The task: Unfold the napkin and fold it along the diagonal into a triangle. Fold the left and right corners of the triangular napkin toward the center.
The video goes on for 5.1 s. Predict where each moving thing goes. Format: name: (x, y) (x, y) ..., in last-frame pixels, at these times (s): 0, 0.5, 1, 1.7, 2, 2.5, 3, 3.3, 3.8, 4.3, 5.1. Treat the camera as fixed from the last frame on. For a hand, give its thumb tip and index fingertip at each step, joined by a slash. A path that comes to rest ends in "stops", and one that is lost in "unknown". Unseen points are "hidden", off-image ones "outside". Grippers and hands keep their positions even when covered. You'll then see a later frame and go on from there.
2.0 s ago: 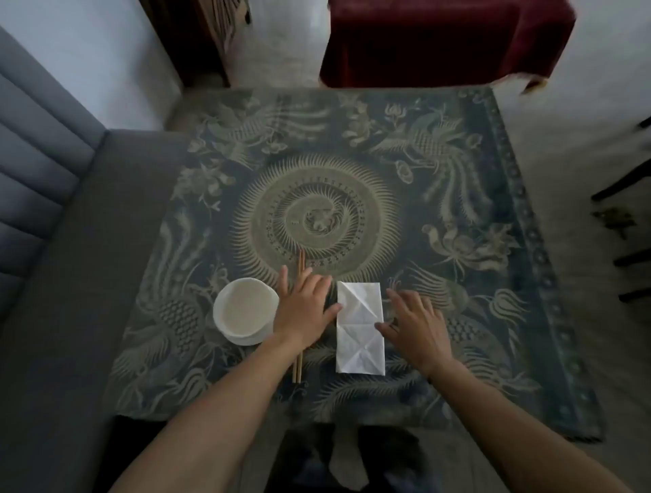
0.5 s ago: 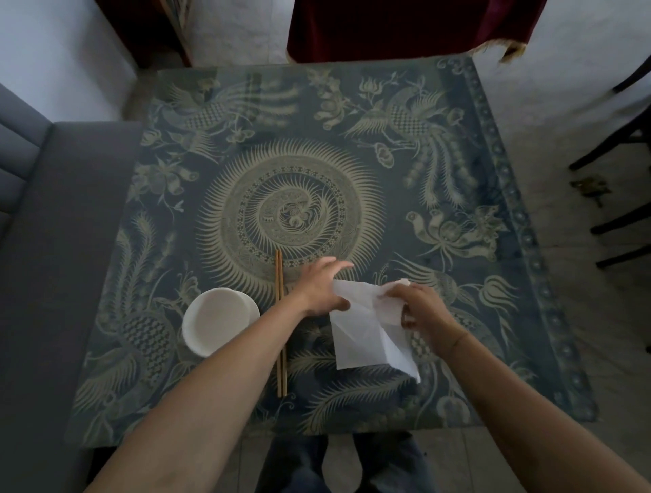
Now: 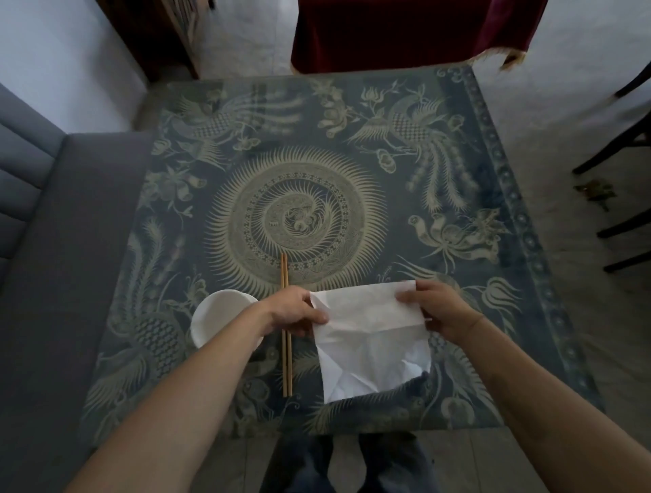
white paper napkin: (370, 338) (352, 337) (375, 347) (366, 354) (367, 354) (364, 360) (366, 356) (373, 352) (373, 345) (371, 340) (371, 340)
left hand: (327, 321)/(326, 316) (323, 297)/(319, 303) (359, 350)/(363, 347) (380, 388)/(375, 383) (381, 402)/(378, 389) (312, 356)/(308, 346) (301, 349)/(308, 349) (313, 332)/(313, 333) (321, 320)/(322, 319) (380, 360)/(365, 319) (368, 383)/(361, 343)
right hand: (397, 299)/(394, 295) (392, 301)/(391, 286) (400, 318)/(403, 291) (399, 350)/(413, 313) (401, 350)/(413, 315) (394, 314)/(384, 301) (414, 313)/(413, 312) (428, 322)/(426, 321) (432, 318)/(433, 315) (376, 360)/(383, 319) (373, 387)/(382, 340)

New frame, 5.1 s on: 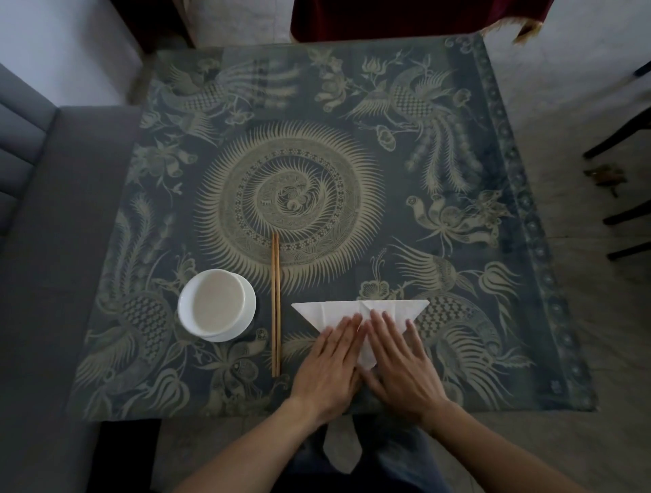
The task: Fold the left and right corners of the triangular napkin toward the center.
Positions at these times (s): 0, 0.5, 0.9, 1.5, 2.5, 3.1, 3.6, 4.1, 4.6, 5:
white paper napkin: (363, 323) (358, 331) (356, 331) (355, 325) (353, 301) (370, 313) (369, 317) (368, 323) (363, 321) (366, 325)
left hand: (359, 366)/(353, 326) (339, 371)/(328, 330) (328, 310)/(320, 286) (332, 304)/(336, 297) (348, 267)/(340, 267) (374, 330)/(374, 328) (375, 346)/(378, 337) (365, 346)/(365, 302) (349, 351)/(346, 309) (338, 351)/(331, 310)
right hand: (363, 369)/(375, 323) (380, 383)/(389, 337) (374, 327)/(378, 296) (368, 323)/(375, 294) (377, 346)/(377, 324) (409, 357)/(398, 335) (424, 355)/(411, 328) (366, 337)/(375, 297) (367, 341)/(380, 301) (389, 363)/(404, 324)

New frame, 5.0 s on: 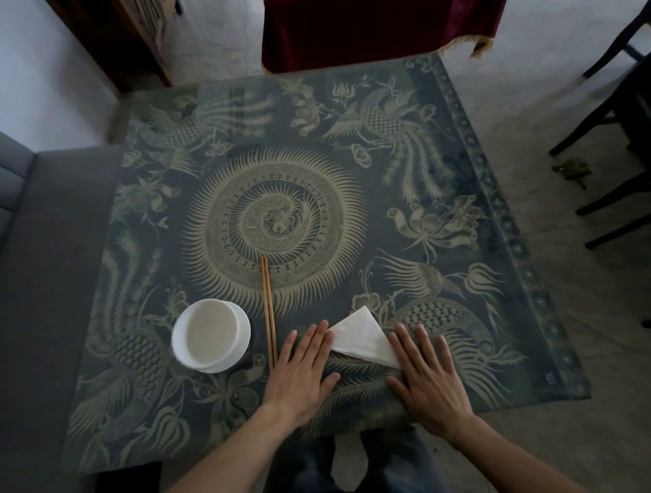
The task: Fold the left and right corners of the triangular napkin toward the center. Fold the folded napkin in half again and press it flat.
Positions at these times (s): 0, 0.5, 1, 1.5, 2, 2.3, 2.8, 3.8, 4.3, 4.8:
white paper napkin: (361, 338) (366, 340) (355, 337) (359, 339) (354, 339) (359, 340) (355, 328) (349, 308) (345, 317) (346, 333)
left hand: (336, 368)/(326, 327) (364, 352)/(362, 310) (331, 373)/(323, 332) (343, 387)/(340, 343) (336, 343)/(326, 315) (339, 335)/(336, 333) (341, 302)/(346, 292) (345, 308)/(344, 299) (349, 306)/(344, 300) (341, 346)/(338, 319)
right hand: (388, 374)/(398, 334) (366, 358)/(375, 316) (369, 362)/(378, 319) (398, 411)/(401, 364) (385, 374)/(376, 349) (375, 366)/(375, 329) (363, 320)/(365, 319) (367, 313)/(364, 305) (360, 304)/(357, 310) (359, 345)/(360, 314)

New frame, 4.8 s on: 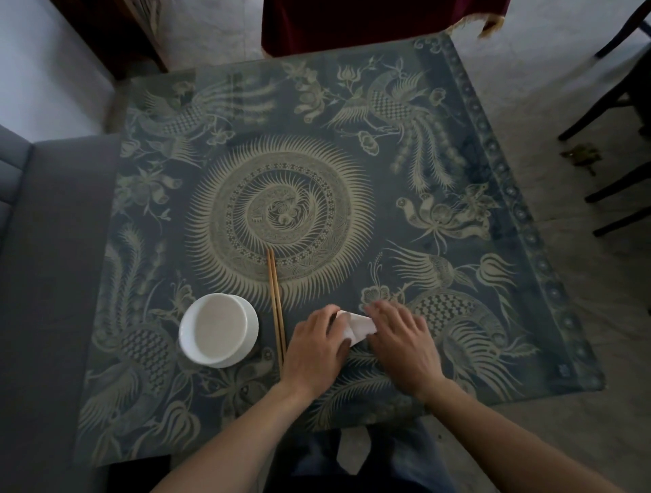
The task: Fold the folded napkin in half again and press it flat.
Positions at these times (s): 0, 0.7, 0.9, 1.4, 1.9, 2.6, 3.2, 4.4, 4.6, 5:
white paper napkin: (355, 326) (346, 333) (351, 328) (360, 331) (350, 330) (355, 335) (362, 318) (365, 315) (359, 306) (360, 320)
left hand: (350, 340)/(346, 313) (326, 410)/(325, 363) (345, 368)/(342, 328) (352, 353)/(352, 311) (347, 384)/(347, 340) (345, 320)/(354, 301) (352, 319)/(347, 313) (355, 312)/(352, 307) (353, 309)/(344, 294) (359, 310)/(359, 308)
right hand: (368, 339)/(368, 307) (362, 363)/(362, 321) (361, 362)/(363, 321) (389, 364)/(390, 327) (362, 367)/(364, 324) (382, 335)/(385, 303) (360, 326)/(359, 312) (359, 319)/(364, 298) (363, 314)/(362, 311) (364, 326)/(365, 324)

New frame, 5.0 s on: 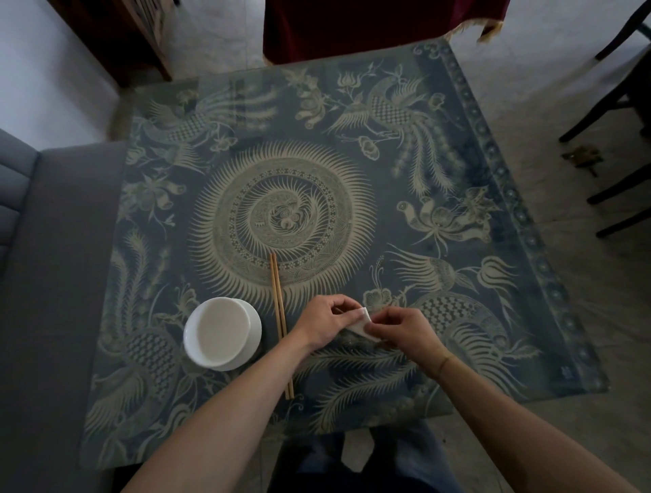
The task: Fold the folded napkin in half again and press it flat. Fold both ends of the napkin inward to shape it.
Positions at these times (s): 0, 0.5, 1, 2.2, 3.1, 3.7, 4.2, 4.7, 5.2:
white paper napkin: (362, 322) (368, 326) (363, 344) stops
left hand: (361, 313)/(361, 311) (354, 320)/(355, 322) (350, 330)/(340, 327) (352, 384)/(348, 341) (352, 385)/(353, 339) (351, 386)/(352, 340) (351, 385)/(353, 339) (345, 361)/(347, 331) (355, 334)/(346, 329)
right hand: (366, 329)/(367, 326) (369, 321)/(369, 325) (368, 339)/(373, 322) (378, 388)/(378, 349) (390, 416)/(387, 373) (375, 398)/(377, 354) (367, 392)/(366, 349) (369, 377)/(364, 350) (366, 347)/(366, 326)

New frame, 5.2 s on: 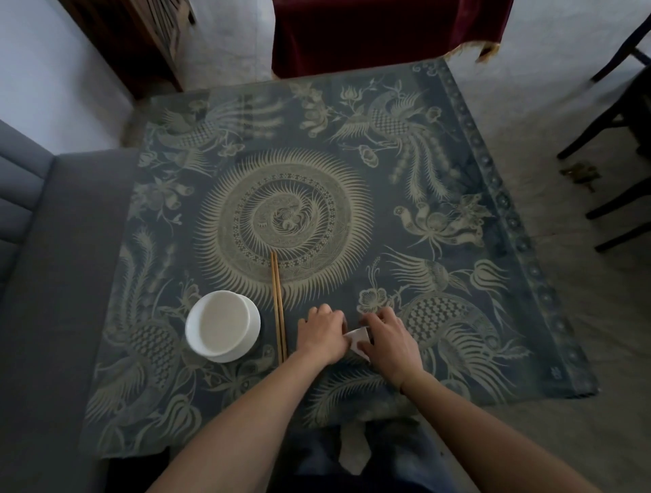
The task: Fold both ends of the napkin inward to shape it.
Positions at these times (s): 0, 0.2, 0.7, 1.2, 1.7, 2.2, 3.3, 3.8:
white paper napkin: (358, 340) (358, 337) (323, 324) (306, 310) (303, 309) (308, 309) stops
left hand: (351, 331)/(343, 325) (357, 329)/(346, 328) (322, 307)/(315, 301) (299, 323)/(294, 321) (299, 318)/(295, 321) (302, 317)/(298, 320) (295, 331)/(302, 312) (297, 337)/(302, 311)
right hand: (361, 343)/(362, 323) (360, 338)/(364, 324) (331, 322)/(334, 325) (312, 309)/(316, 312) (312, 302)/(317, 304) (316, 302)/(322, 304) (323, 309)/(305, 290) (323, 313)/(311, 287)

